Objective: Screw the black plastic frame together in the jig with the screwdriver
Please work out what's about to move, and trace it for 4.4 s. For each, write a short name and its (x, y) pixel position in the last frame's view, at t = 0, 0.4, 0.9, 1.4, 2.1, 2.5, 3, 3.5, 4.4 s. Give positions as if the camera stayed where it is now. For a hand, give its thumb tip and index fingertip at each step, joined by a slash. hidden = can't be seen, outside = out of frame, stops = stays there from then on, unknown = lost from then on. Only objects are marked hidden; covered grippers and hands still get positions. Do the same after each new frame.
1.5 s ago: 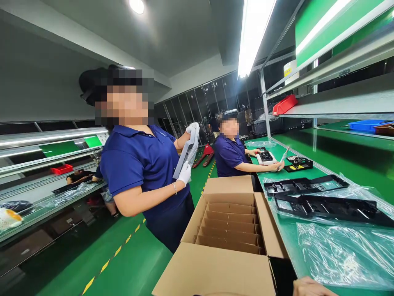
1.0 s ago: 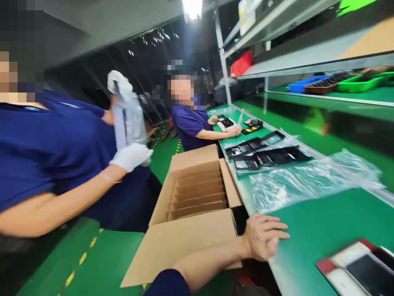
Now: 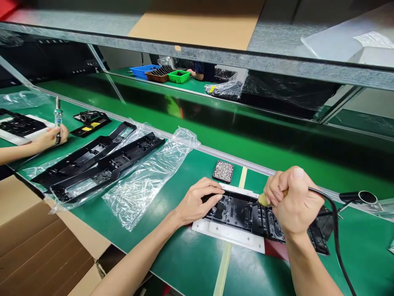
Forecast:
left hand: (220, 196)/(226, 193) (220, 201)/(226, 201) stops

